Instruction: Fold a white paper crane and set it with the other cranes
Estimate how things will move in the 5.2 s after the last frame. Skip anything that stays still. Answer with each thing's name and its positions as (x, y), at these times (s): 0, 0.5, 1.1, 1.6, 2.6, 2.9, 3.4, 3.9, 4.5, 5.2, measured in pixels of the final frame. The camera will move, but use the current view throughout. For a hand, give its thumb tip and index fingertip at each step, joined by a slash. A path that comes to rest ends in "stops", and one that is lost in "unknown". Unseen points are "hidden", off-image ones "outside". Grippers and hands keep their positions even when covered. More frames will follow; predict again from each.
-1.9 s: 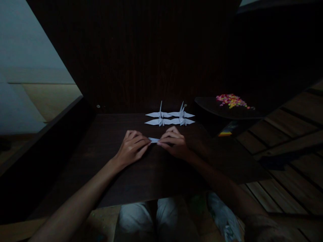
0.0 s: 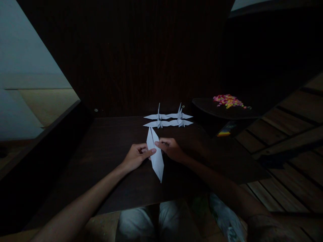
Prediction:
partly folded white paper crane: (155, 153) (155, 153) (154, 149) (154, 146) (153, 145) (155, 145) (155, 146) (154, 146) (152, 147) (149, 151)
left hand: (156, 151)/(153, 154) (152, 143)/(151, 153) (154, 146)/(144, 142) (153, 146)/(144, 142) (152, 145)/(145, 144) (153, 146)/(145, 143) (154, 147)/(150, 145) (153, 145)/(150, 143) (153, 146)/(151, 142) (152, 149)/(148, 148)
right hand: (156, 143)/(161, 150) (155, 145)/(158, 150) (154, 145)/(158, 145) (156, 145)/(158, 145) (153, 150)/(153, 148) (152, 152)/(155, 147) (153, 150)/(155, 148) (156, 147)/(157, 148) (157, 147)/(158, 142) (154, 155)/(154, 151)

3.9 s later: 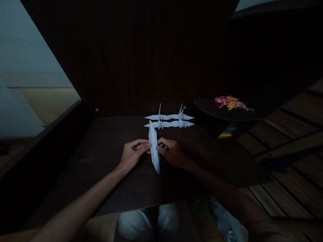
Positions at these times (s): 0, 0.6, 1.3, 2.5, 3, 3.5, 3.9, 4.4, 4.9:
partly folded white paper crane: (154, 147) (153, 147) (150, 152) (148, 148) (149, 140) (149, 141) (151, 143) stops
left hand: (153, 146)/(151, 144) (154, 146)/(151, 143) (152, 150)/(148, 149) (146, 143)/(143, 144) (148, 141)/(138, 136) (152, 144)/(149, 145) (147, 141)/(146, 147) (152, 146)/(140, 138) (151, 148)/(150, 143)
right hand: (156, 148)/(158, 149) (157, 148)/(159, 143) (155, 156)/(155, 152) (156, 148)/(153, 146) (158, 146)/(155, 143) (154, 150)/(153, 144) (157, 144)/(156, 143) (156, 146)/(156, 142) (158, 143)/(155, 142)

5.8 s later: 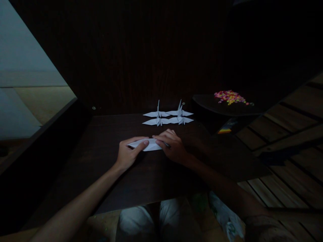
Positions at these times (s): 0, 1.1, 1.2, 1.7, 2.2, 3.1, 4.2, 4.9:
partly folded white paper crane: (151, 145) (150, 146) (150, 146) (149, 137) (151, 145) (153, 143) stops
left hand: (147, 142)/(148, 139) (148, 142)/(149, 141) (148, 142)/(149, 141) (144, 136)/(142, 132) (152, 143)/(145, 131) (151, 144)/(147, 140) (147, 146)/(149, 135) (149, 144)/(149, 138)

